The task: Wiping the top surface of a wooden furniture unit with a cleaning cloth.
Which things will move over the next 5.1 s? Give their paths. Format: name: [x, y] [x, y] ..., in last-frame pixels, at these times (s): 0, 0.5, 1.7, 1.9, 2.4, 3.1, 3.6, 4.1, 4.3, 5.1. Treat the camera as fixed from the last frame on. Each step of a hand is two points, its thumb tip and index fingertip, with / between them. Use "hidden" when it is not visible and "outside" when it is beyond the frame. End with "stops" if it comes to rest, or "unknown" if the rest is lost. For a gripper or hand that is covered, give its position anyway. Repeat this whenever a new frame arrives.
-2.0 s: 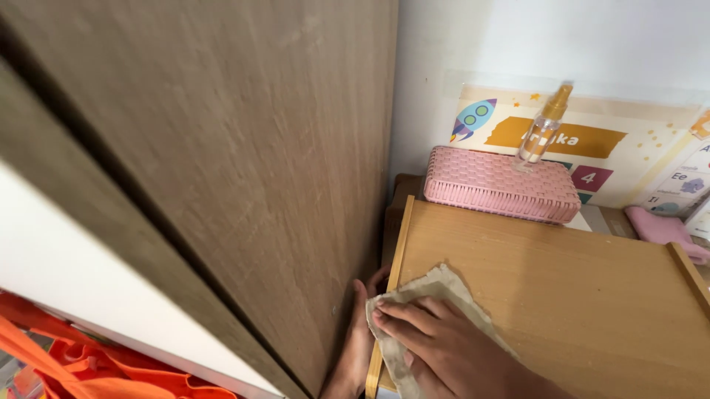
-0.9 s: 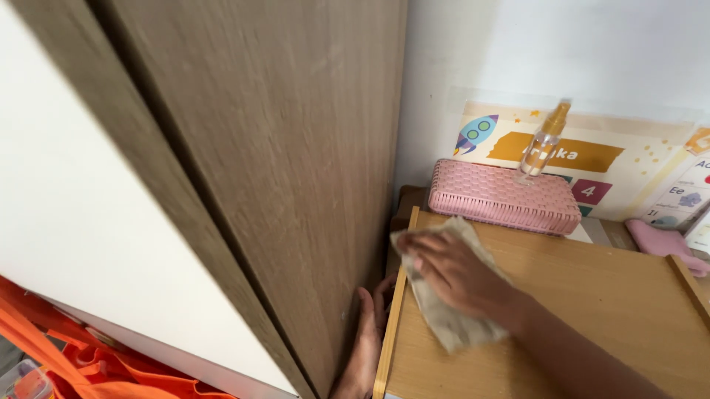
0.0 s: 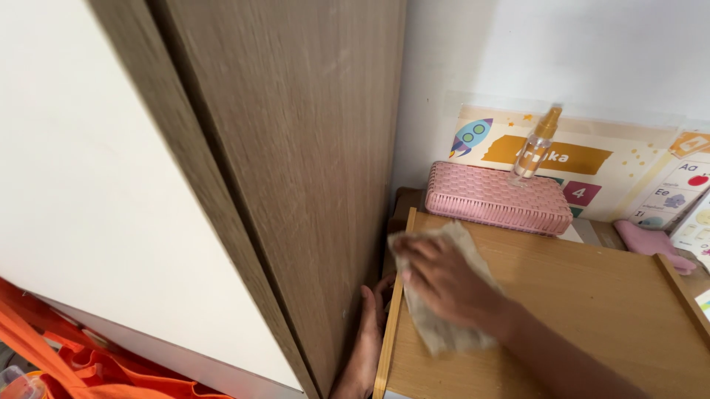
beige cleaning cloth: [446, 288] [457, 317] [468, 304] [466, 327] [463, 317] [447, 260] [456, 268] [527, 289] [573, 302] [652, 313]
left hand: [361, 287]/[395, 274] [362, 288]/[388, 279] [359, 285]/[396, 273] [358, 286]/[398, 273] [355, 286]/[395, 274] [354, 290]/[393, 275] [358, 293]/[394, 277] [352, 296]/[389, 281] [351, 295]/[388, 282] [382, 295]/[392, 280]
right hand: [409, 270]/[397, 245] [407, 310]/[396, 278] [421, 297]/[413, 267] [415, 324]/[413, 286] [418, 335]/[403, 288] [403, 243]/[411, 215] [425, 250]/[425, 227] [492, 268]/[490, 239] [532, 278]/[532, 247] [618, 273]/[651, 260]

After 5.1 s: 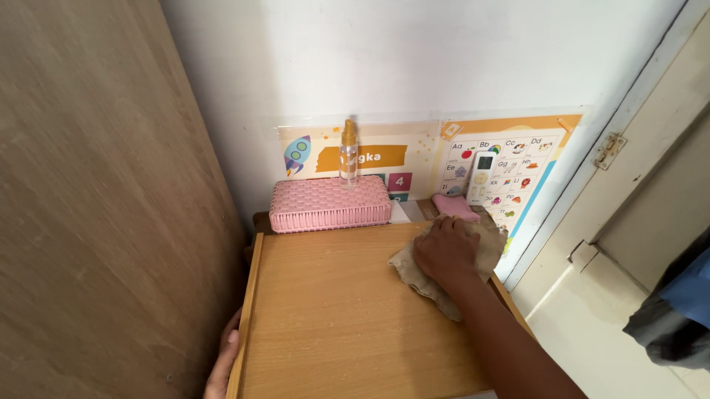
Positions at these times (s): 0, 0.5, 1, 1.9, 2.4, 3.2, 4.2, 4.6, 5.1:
beige cleaning cloth: [450, 260] [443, 279] [397, 295] [287, 276] [445, 267] [297, 290] [431, 265] [385, 275] [293, 281]
left hand: [227, 332]/[246, 310] [233, 346]/[235, 313] [246, 307]/[237, 300] [222, 322]/[215, 297] [256, 338]/[224, 305] [244, 338]/[212, 302] [250, 336]/[218, 302] [253, 334]/[218, 301] [251, 349]/[207, 303]
right hand: [423, 237]/[443, 220] [424, 250]/[447, 236] [379, 264]/[393, 242] [262, 281]/[260, 250] [412, 253]/[416, 230] [255, 291]/[258, 261] [397, 255]/[416, 229] [359, 261]/[371, 243] [261, 273]/[262, 250]

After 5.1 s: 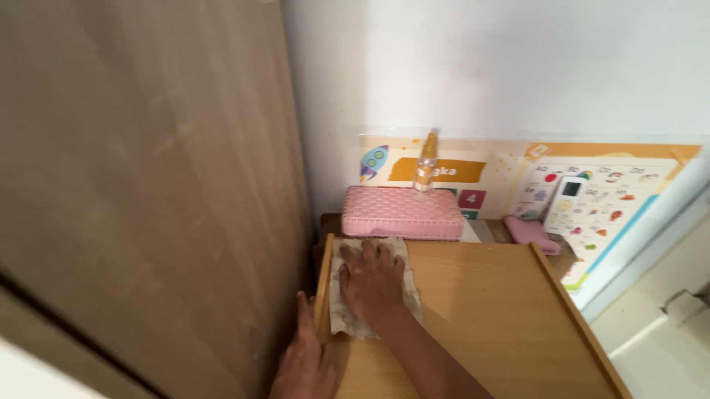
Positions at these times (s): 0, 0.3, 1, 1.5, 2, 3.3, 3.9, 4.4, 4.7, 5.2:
beige cleaning cloth: [373, 286] [461, 293] [415, 290] [405, 286] [514, 288] [466, 287] [406, 283] [405, 279] [388, 275] [383, 281]
left hand: [331, 343]/[295, 293] [329, 344]/[299, 295] [327, 343]/[295, 293] [332, 346]/[301, 295] [329, 340]/[302, 292] [333, 345]/[300, 294] [335, 345]/[301, 292] [331, 344]/[300, 294] [331, 340]/[299, 293] [331, 311]/[298, 295]
right hand: [344, 273]/[346, 252] [429, 273]/[430, 250] [387, 271]/[393, 246] [379, 268]/[384, 247] [475, 269]/[478, 245] [409, 280]/[414, 263] [371, 275]/[373, 247] [367, 277]/[366, 253] [347, 276]/[345, 248] [346, 286]/[342, 253]

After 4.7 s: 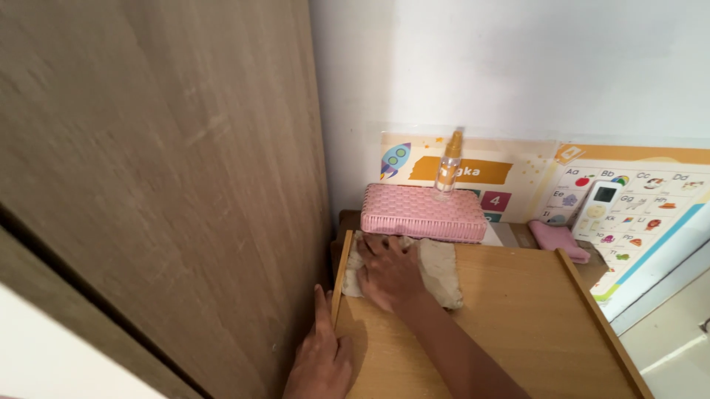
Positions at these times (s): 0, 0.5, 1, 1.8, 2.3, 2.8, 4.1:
beige cleaning cloth: [403, 273] [397, 278] [393, 272] [395, 271] [394, 284] [396, 287] [400, 297]
left hand: [344, 334]/[313, 286] [345, 305]/[312, 288] stops
right hand: [362, 271]/[360, 244] [360, 281]/[357, 248] [360, 268]/[359, 243] [362, 273]/[359, 243] [361, 285]/[358, 253] [363, 288]/[358, 257] [366, 301]/[358, 266]

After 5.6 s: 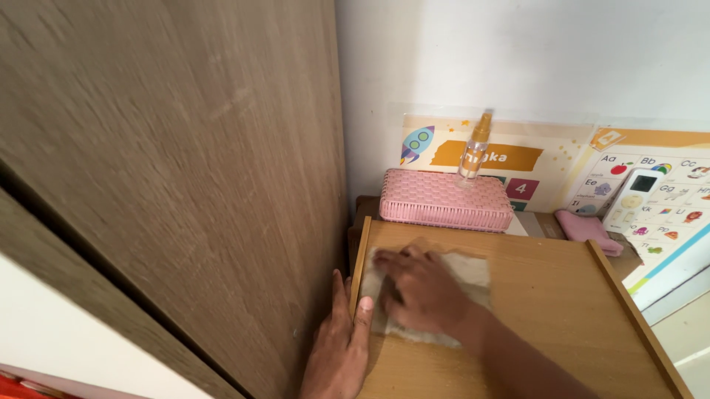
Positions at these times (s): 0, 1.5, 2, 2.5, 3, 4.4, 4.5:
beige cleaning cloth: [426, 297] [426, 331] [427, 336] [428, 349] [434, 357] [432, 370] [443, 371]
left hand: [365, 297]/[332, 274] [350, 292]/[339, 279] [345, 293]/[346, 280] [345, 292]/[349, 279] [349, 227]/[369, 230] [339, 231]/[364, 229] [338, 231]/[364, 229]
right hand: [392, 300]/[380, 265] [385, 340]/[375, 293] [385, 350]/[373, 300] [386, 363]/[374, 312] [396, 377]/[374, 322] [395, 395]/[369, 358] [409, 391]/[378, 359]

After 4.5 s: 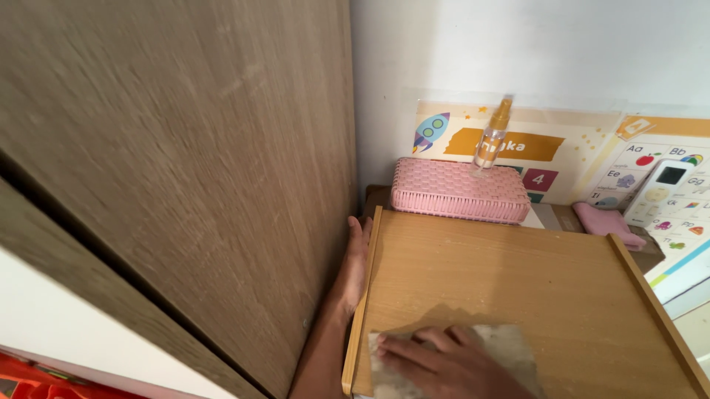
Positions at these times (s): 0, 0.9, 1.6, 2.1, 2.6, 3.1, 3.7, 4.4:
beige cleaning cloth: [453, 366] [455, 370] [445, 372] [441, 362] [463, 298] [465, 259] [451, 253] [459, 268]
right hand: [417, 384]/[387, 353] outside/[385, 382] outside/[369, 391] [411, 393]/[373, 366] [425, 291]/[412, 260] [421, 250]/[415, 225] [415, 250]/[408, 226] [418, 259]/[412, 233]

